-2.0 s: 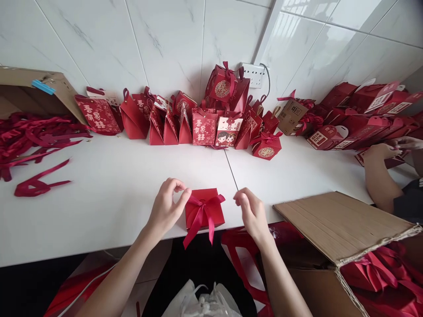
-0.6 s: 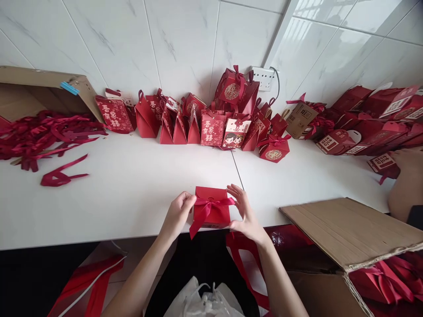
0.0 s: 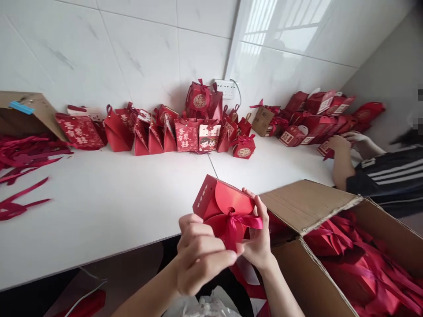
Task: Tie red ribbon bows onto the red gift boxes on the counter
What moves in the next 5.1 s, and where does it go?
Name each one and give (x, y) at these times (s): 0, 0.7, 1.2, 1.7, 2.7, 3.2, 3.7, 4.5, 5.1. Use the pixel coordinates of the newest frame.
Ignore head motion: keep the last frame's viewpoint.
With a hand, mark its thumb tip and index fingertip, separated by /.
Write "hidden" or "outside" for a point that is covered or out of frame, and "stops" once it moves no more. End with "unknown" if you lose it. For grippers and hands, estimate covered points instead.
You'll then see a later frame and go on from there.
red gift box with ribbon bow: (225, 211) outside outside outside hidden hidden hidden hidden hidden
red gift box with bow and rope handles: (244, 147) (244, 147) (244, 147) (244, 147) (244, 147) (244, 147) (244, 151) (169, 205) (170, 204)
left hand: (228, 233)/(227, 244) (305, 263)/(319, 257) outside (331, 292)/(344, 285) (293, 260)/(309, 252) (199, 185)/(206, 187) (204, 189)/(208, 191) (154, 205)/(155, 202) (167, 247)/(167, 254)
right hand: (224, 235)/(257, 199) outside outside outside unknown

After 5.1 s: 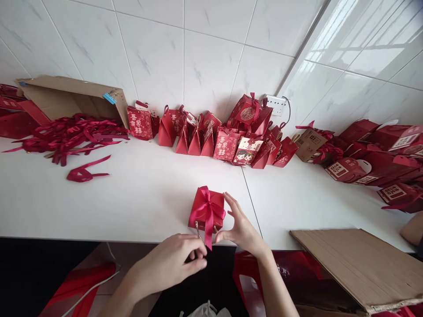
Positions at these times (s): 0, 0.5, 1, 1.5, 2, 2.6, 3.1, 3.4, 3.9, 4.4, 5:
red gift box with bow and rope handles: (208, 210) (207, 211) (207, 213) (216, 226) (216, 225) (217, 224) (217, 222) (218, 222) (219, 214) (222, 221) (223, 223)
left hand: (201, 255)/(198, 263) (206, 193)/(198, 201) (196, 200)/(193, 206) (203, 211)/(195, 222) (205, 216)/(195, 229) (207, 213)/(197, 224) (205, 209)/(194, 222) (205, 209)/(194, 222) (210, 209)/(211, 208) (217, 216)/(218, 218) (218, 215)/(220, 216)
right hand: (215, 231)/(224, 194) (219, 205)/(227, 219) (223, 200)/(224, 210) (233, 216)/(232, 222) (234, 230)/(237, 225) (247, 225)/(251, 241) (233, 211)/(237, 224) (237, 215)/(238, 226) (217, 236)/(210, 229) (209, 235)/(205, 237) (242, 225)/(240, 232)

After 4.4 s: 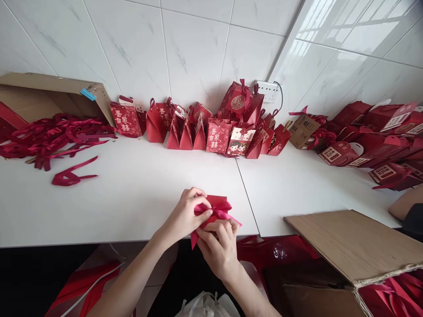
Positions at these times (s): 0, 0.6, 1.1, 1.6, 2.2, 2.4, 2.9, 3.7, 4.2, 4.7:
red gift box with bow and rope handles: (214, 214) (215, 216) (215, 214) (212, 214) (216, 215) (217, 215) (238, 222) outside hidden hidden
left hand: (210, 209)/(210, 211) (210, 209)/(212, 210) (211, 206)/(211, 204) (202, 202)/(189, 215) (201, 204)/(193, 217) (203, 203)/(198, 213) (251, 261)/(254, 264) outside/(369, 309) (345, 305)/(360, 305) (344, 302)/(360, 305)
right hand: (202, 229)/(198, 231) (235, 216)/(234, 224) (233, 249)/(233, 260) (225, 199)/(232, 215) (235, 208)/(236, 222) (232, 226)/(233, 198) (238, 245)/(272, 215) unknown

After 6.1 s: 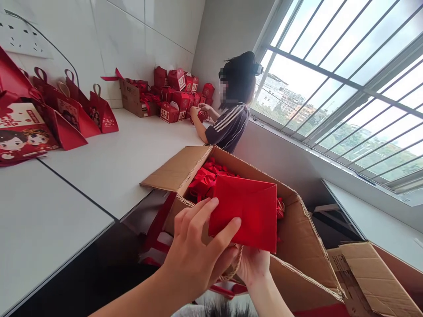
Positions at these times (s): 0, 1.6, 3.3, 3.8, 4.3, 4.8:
red gift box with bow and rope handles: (245, 213) (230, 207) hidden hidden hidden hidden
red triangular gift box with Chinese characters: (61, 127) (61, 127) (61, 127) (61, 127) (61, 152) (60, 189)
left hand: (229, 242)/(237, 220) (258, 316)/outside (212, 226)/(212, 218) (72, 224)/(86, 206) (17, 229)/(34, 224) outside
right hand: (250, 219)/(235, 213) (255, 217)/(222, 209) (250, 214)/(254, 205) unknown

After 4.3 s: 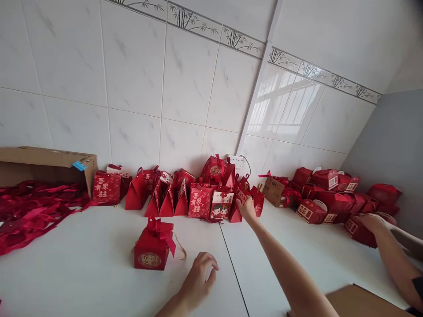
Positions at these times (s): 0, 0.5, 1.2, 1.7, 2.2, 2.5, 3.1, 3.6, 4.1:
red triangular gift box with Chinese characters: (241, 224) (244, 260) outside outside outside outside outside outside outside
left hand: (212, 270)/(218, 274) (216, 260)/(216, 241) outside (224, 288)/(231, 291) (232, 312)/(243, 302) (234, 316)/(247, 306) (223, 311)/(241, 290) outside/(270, 293) outside

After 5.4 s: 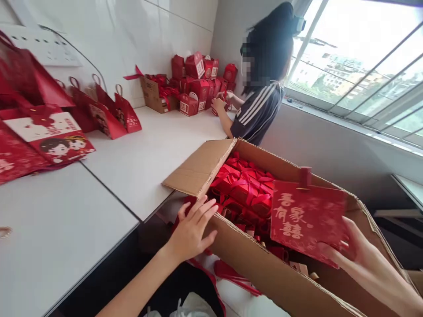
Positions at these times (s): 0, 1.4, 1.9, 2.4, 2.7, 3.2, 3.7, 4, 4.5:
red gift box with couple picture and gold loop: (106, 119) (106, 119) (105, 125) (84, 134) (60, 251) (57, 253) (62, 266) (60, 267) (55, 272)

